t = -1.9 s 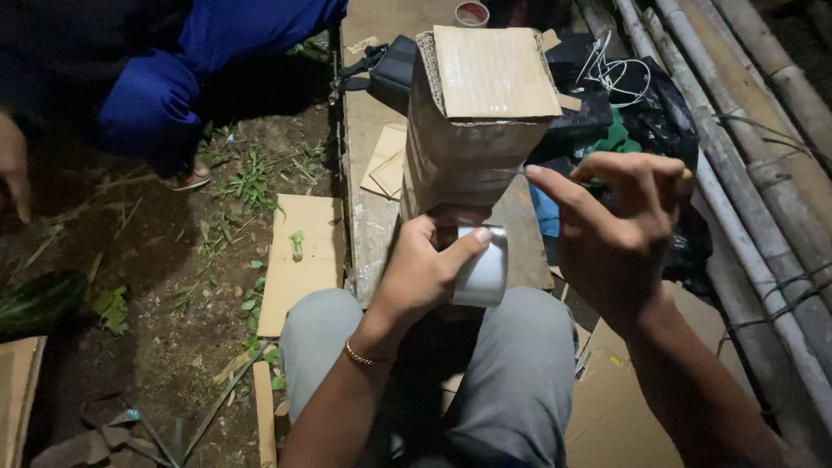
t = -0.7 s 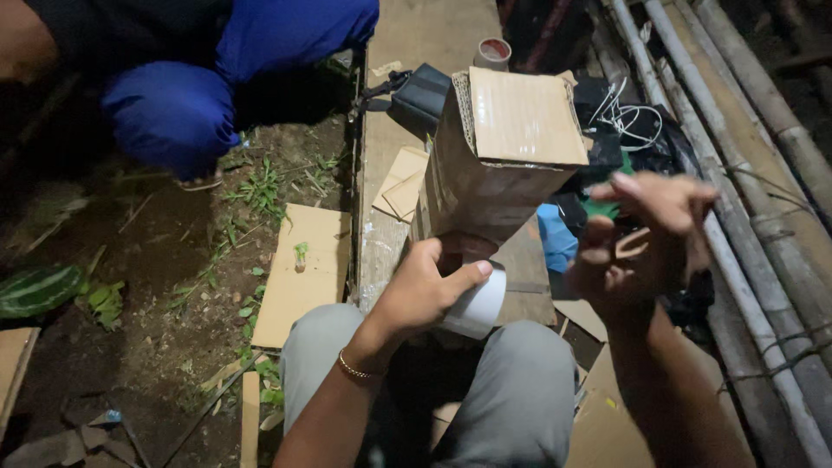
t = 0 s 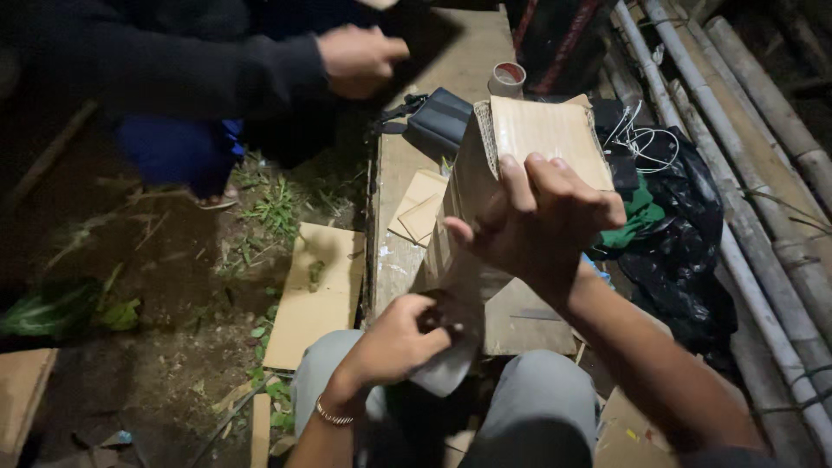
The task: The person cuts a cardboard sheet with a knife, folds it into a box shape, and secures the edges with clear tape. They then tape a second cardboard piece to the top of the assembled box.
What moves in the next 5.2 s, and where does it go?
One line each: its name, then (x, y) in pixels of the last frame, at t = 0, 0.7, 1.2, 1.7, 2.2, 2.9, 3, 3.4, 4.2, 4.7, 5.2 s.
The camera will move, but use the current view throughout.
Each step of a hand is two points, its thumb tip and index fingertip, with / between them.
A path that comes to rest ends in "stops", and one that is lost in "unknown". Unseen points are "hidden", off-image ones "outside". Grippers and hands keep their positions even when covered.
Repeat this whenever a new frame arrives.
long cardboard box: (507, 202) (499, 200) (453, 226) (423, 248) (428, 237) stops
roll of clear tape: (442, 358) (400, 370) (459, 374) (508, 344) (518, 330) (532, 325) (526, 324) (506, 354) (513, 324) stops
left hand: (453, 333)/(460, 323) (412, 348)/(420, 336) (470, 356)/(477, 347) (515, 342)/(511, 316) (531, 318)/(527, 297) (527, 280)/(539, 274) (516, 280)/(534, 271) (521, 256)/(526, 250) (523, 218)/(515, 217) stops
right hand: (455, 219)/(515, 157) (561, 208)/(530, 84) (533, 265)/(585, 189) (516, 305)/(548, 232) (497, 367)/(507, 344) (520, 356)/(526, 346) (520, 347)/(517, 345) (508, 349)/(499, 359) (518, 324)/(519, 317) stops

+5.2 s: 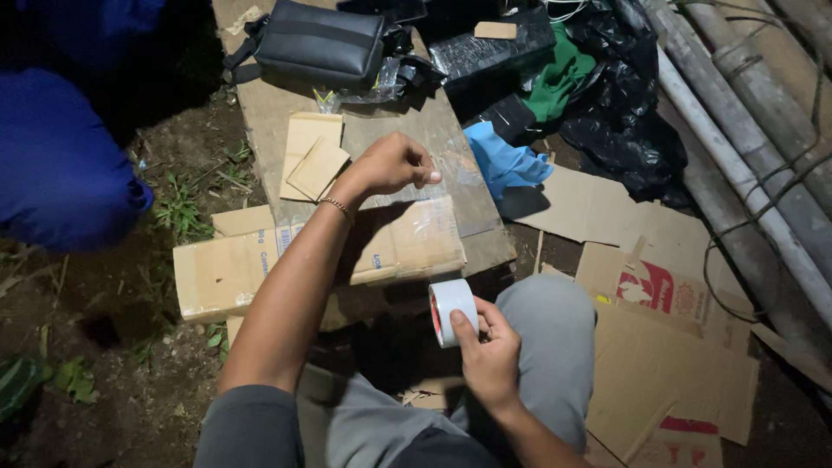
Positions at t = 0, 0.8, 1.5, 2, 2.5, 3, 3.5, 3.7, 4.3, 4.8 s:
long cardboard box: (320, 257) (320, 257) (326, 264) (298, 269) (320, 251) (317, 271) (297, 267) (295, 268) (298, 265) (301, 266)
roll of clear tape: (454, 312) (454, 303) (453, 299) (462, 293) (451, 285) (441, 246) (425, 217) (422, 216) (439, 247) (441, 279)
left hand: (438, 178)/(426, 180) (438, 170)/(430, 153) (479, 198)/(432, 204) (493, 255)/(472, 174) (330, 287)/(373, 197) (315, 277)/(354, 218) (384, 286)/(376, 193) (409, 294)/(381, 192) (405, 276)/(383, 196) (406, 279)/(384, 190)
right hand: (456, 313)/(459, 299) (453, 309)/(455, 302) (453, 309)/(458, 300) (464, 293)/(469, 287) (454, 286)/(455, 280) (449, 235)/(436, 225) (426, 221)/(423, 215) (424, 219)/(425, 222) (437, 240)/(433, 253) (444, 260)/(429, 269)

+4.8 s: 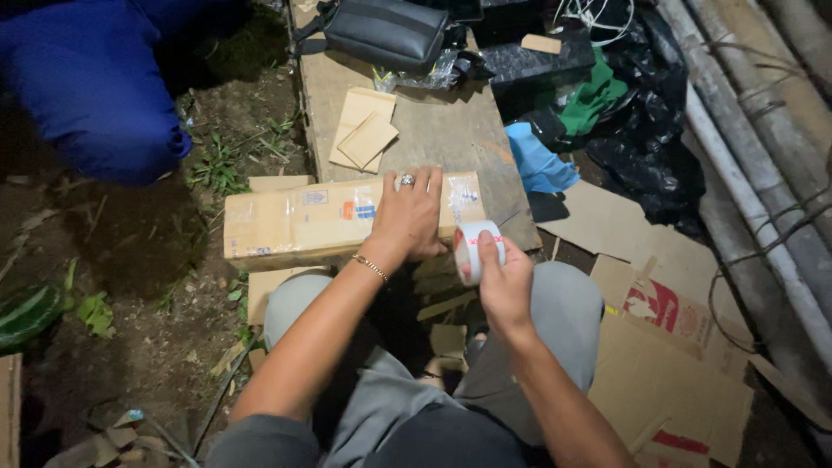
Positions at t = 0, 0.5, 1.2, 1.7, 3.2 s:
long cardboard box: (354, 221) (348, 223) (347, 224) (357, 222) (356, 192)
roll of clear tape: (478, 251) (470, 278) (472, 265) (482, 199) (472, 242)
left hand: (440, 252)/(434, 165) (437, 253)/(432, 165) (438, 237)/(459, 167) (450, 196)/(467, 163) (428, 201)/(428, 142)
right hand: (485, 233)/(467, 241) (481, 259)/(467, 267) (480, 244)/(465, 252) (491, 174)/(478, 179) (477, 228)/(469, 236)

